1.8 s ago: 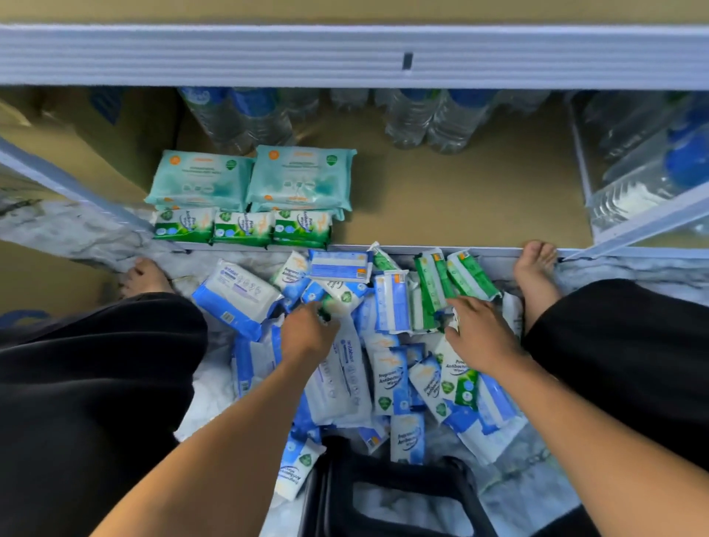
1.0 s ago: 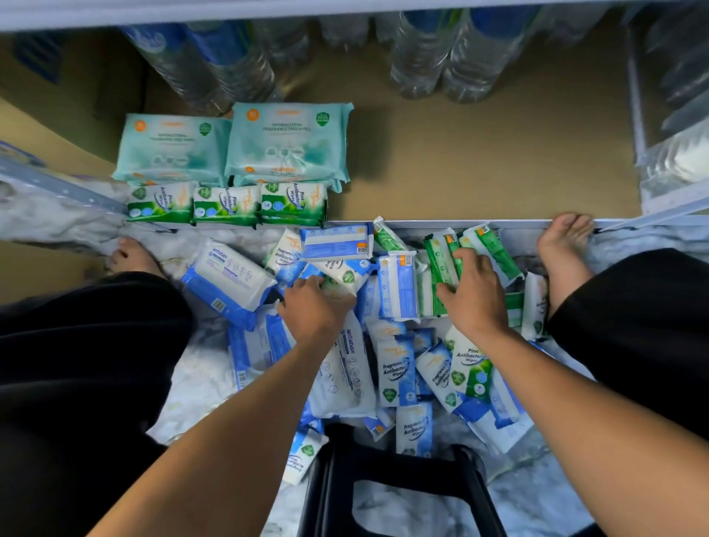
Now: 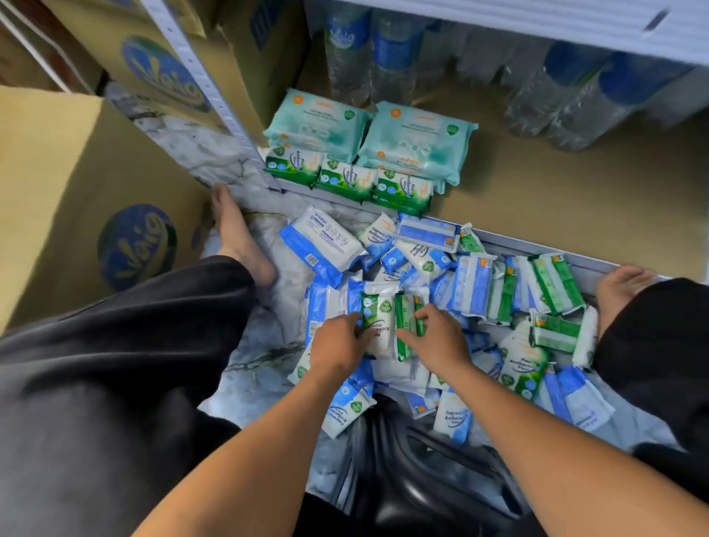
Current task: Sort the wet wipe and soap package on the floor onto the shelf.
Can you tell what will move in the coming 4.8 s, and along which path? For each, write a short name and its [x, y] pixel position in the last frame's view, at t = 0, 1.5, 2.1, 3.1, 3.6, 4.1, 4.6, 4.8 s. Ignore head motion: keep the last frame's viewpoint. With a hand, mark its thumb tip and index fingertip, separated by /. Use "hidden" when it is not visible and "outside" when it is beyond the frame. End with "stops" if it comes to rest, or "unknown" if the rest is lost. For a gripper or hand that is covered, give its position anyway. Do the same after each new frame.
small green wipes pack: [379, 319] [386, 310] [386, 309] [372, 239] [307, 189] [267, 222] [259, 212] [266, 211]
small green wipes pack: [409, 321] [433, 324] [432, 323] [418, 243] [372, 192] [305, 227] [284, 214] [297, 223]
left hand: [375, 327]/[362, 320] [386, 320]/[363, 300] [376, 333]/[374, 300] [365, 257]/[353, 229] [304, 201]/[285, 182] [272, 232]/[253, 236] [261, 223]/[254, 222] [267, 225]/[255, 215]
right hand: [396, 329]/[416, 318] [427, 332]/[436, 299] [442, 338]/[434, 298] [418, 261]/[428, 230] [377, 208]/[381, 173] [328, 230]/[301, 208] [290, 246]/[283, 223] [302, 256]/[296, 231]

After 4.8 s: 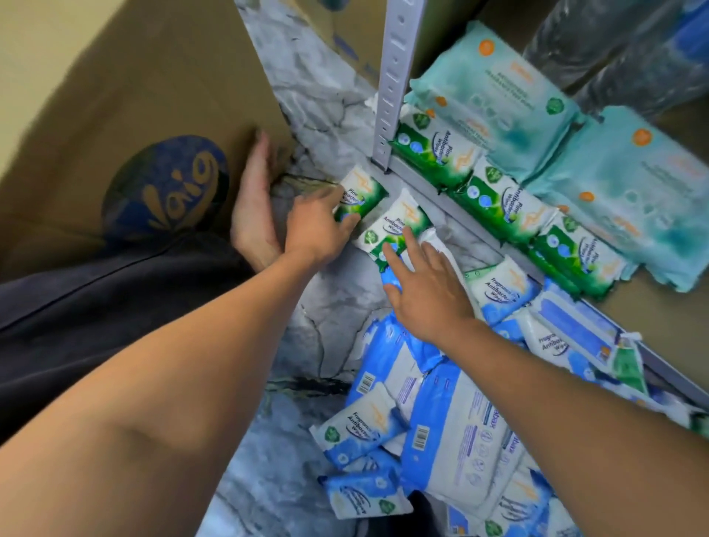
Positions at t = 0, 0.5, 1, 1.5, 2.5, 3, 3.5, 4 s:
small green wipes pack: [359, 194] [380, 198] [372, 207] stops
small green wipes pack: [393, 227] [410, 225] stops
large blue and white wipes pack: [427, 271] [429, 314] [465, 330] [702, 468] stops
large blue and white wipes pack: [388, 368] [388, 368] [388, 368] [410, 367] [407, 351] [412, 353] [585, 486] [576, 508]
small blue wipes pack: [501, 288] [501, 288] [501, 288] [501, 288] [505, 284] [519, 326] outside outside
left hand: [354, 215]/[340, 192] [377, 231]/[362, 196] [409, 299]/[381, 275] [432, 374]/[400, 336] [460, 368]/[400, 308] [464, 356]/[417, 302] outside/[612, 398] [524, 435]/[482, 371]
right hand: [387, 281]/[390, 240] [401, 284]/[419, 242] [446, 372]/[468, 317] [642, 495]/[693, 471] [464, 311]/[484, 293] [506, 360]/[520, 335] outside [651, 484]/[662, 449]

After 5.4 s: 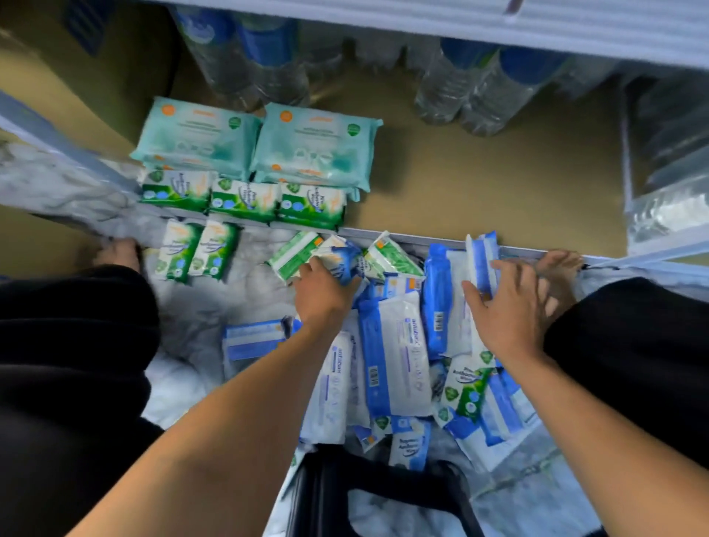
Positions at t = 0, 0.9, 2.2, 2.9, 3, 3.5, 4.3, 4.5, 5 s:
small green wipes pack: [295, 255] [295, 255] [295, 255] [295, 255] [295, 255] [309, 249] [260, 287] [259, 295] [269, 279]
small green wipes pack: [388, 260] [383, 256] [386, 268] [322, 285] [319, 285] [321, 282] [300, 278] [297, 270] [296, 267]
small blue wipes pack: [483, 264] [501, 264] stops
small blue wipes pack: [338, 260] [335, 256] [375, 358] stops
small blue wipes pack: [390, 289] [390, 289] [344, 321] hidden hidden hidden hidden hidden hidden
left hand: [358, 277]/[318, 264] [328, 270]/[317, 254] [333, 312]/[331, 308] [311, 319]/[319, 307] [294, 307]/[300, 294] [293, 258]/[286, 253] [232, 294]/[240, 306] [219, 296]/[222, 298] [255, 306]/[254, 290]
right hand: [468, 285]/[494, 270] [394, 261]/[397, 243] [379, 278]/[395, 241] [371, 307]/[366, 297] [353, 298]/[351, 283] [331, 293]/[336, 263] [301, 286]/[315, 272] [302, 288]/[302, 267] [303, 285]/[304, 274]

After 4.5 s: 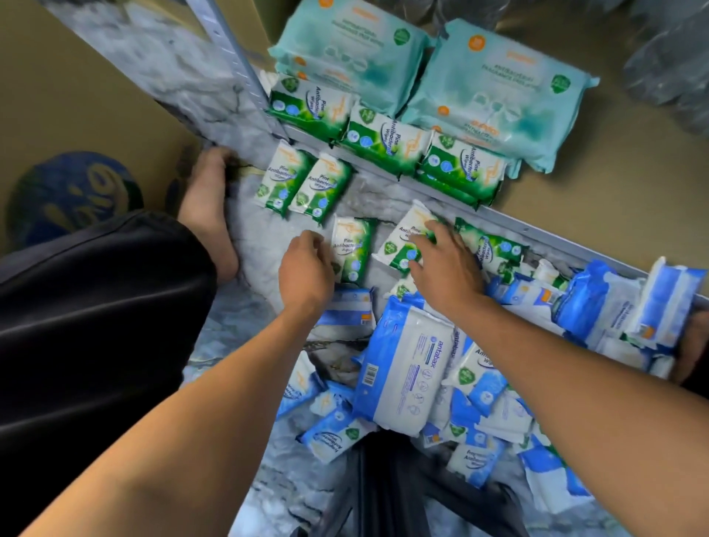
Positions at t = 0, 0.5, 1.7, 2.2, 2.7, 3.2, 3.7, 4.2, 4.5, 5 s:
small green wipes pack: [351, 250] [366, 236] [359, 199] [354, 207] stops
small green wipes pack: [408, 238] [407, 234] [388, 224] stops
small green wipes pack: [491, 248] [491, 248] [510, 250] [475, 244] [479, 248] [490, 251] [496, 372] [497, 386] [468, 371] [467, 363]
left hand: [321, 243]/[320, 246] [352, 265]/[356, 246] [368, 233]/[365, 212] [404, 279]/[403, 278] [414, 281]/[411, 283] [385, 298]/[382, 294] [361, 379]/[358, 368] [485, 401]/[464, 367] [451, 373]/[447, 346] [459, 372]/[444, 344]
right hand: [412, 260]/[415, 236] [411, 257]/[414, 244] [449, 250]/[448, 231] [496, 264]/[493, 237] [498, 256]/[500, 242] [508, 271]/[512, 248] [521, 378]/[525, 353] [512, 398]/[521, 367] [567, 460]/[554, 432] [564, 430]/[580, 432]

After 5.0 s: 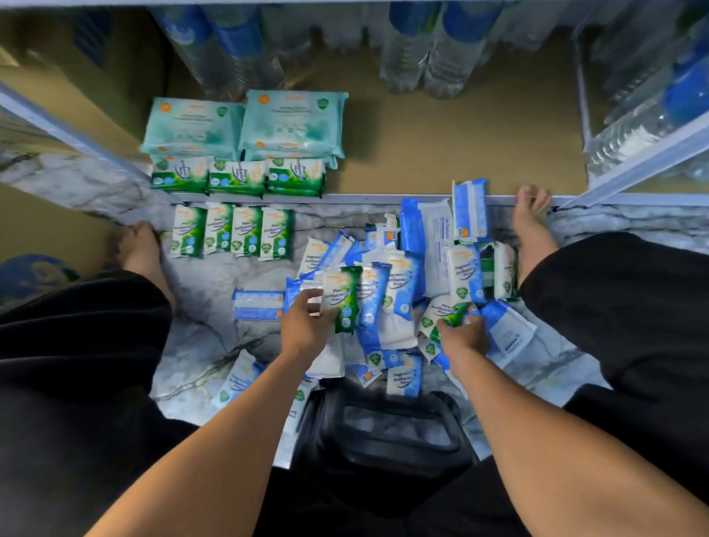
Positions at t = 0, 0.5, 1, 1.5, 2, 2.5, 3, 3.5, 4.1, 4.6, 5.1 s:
small green wipes pack: [341, 298] [346, 289] [234, 301] [187, 274] [182, 273] stops
small green wipes pack: [443, 318] [432, 316] [299, 283] [234, 276] [219, 280] [211, 277] stops
small green wipes pack: [505, 270] [505, 270] [505, 270] [505, 270] [505, 270] [505, 270] [505, 270] [507, 265] [500, 272] [500, 286] [502, 288]
left hand: [337, 306]/[324, 293] [339, 296]/[328, 283] [217, 314]/[215, 303] [173, 301]/[169, 279] [187, 309]/[182, 282] [239, 297]/[225, 278] [352, 301]/[338, 274] [406, 298]/[385, 258] [484, 284]/[499, 266] [474, 287]/[466, 272] [466, 287]/[469, 264]
right hand: [442, 324]/[460, 322] [438, 329]/[441, 322] [299, 294]/[306, 273] [238, 281]/[235, 260] [238, 309]/[216, 279] [271, 301]/[259, 276] [423, 334]/[425, 311] [486, 292]/[496, 279] [492, 286]/[504, 278] [496, 297]/[516, 290] [503, 301]/[521, 291]

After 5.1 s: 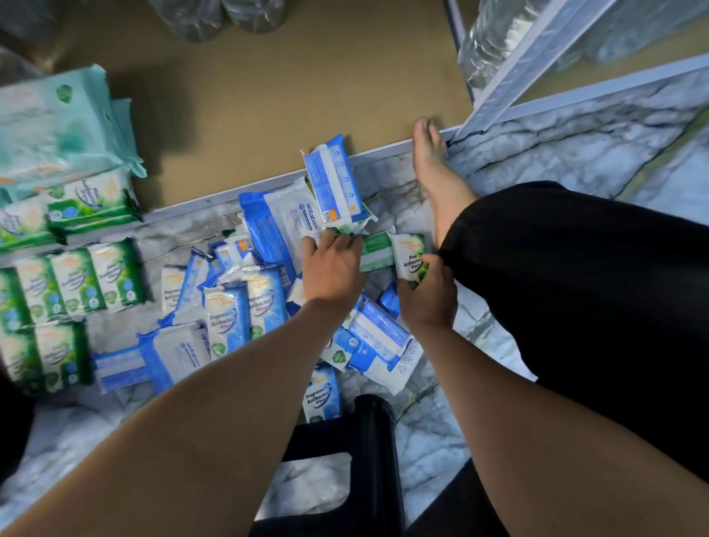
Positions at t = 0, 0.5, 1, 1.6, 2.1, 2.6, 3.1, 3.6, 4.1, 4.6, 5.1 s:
small green wipes pack: [374, 252] [287, 254] [68, 334] [100, 336] [131, 353] [119, 357] [134, 340] [135, 337] [137, 329] [123, 327] [119, 344]
small green wipes pack: [409, 257] [341, 231] [132, 295] [143, 316] [159, 331] [143, 323] [152, 319] [175, 303] [172, 303] [155, 314] [149, 328]
left hand: [358, 276]/[354, 248] [273, 291]/[254, 259] [50, 372]/[36, 361] [52, 362]/[68, 364] [107, 377]/[99, 375] [91, 383]/[80, 374] [122, 373]/[94, 353] [119, 362]/[103, 347] [131, 346]/[110, 342] [127, 352]/[105, 337] [119, 382]/[101, 357]
right hand: [403, 281]/[422, 261] [324, 269]/[342, 241] [106, 342]/[113, 304] [96, 357]/[121, 321] [112, 368]/[140, 339] [103, 359]/[119, 333] [111, 354]/[130, 325] [138, 339]/[151, 313] [137, 341]/[151, 317] [117, 348]/[131, 323] [106, 358]/[134, 337]

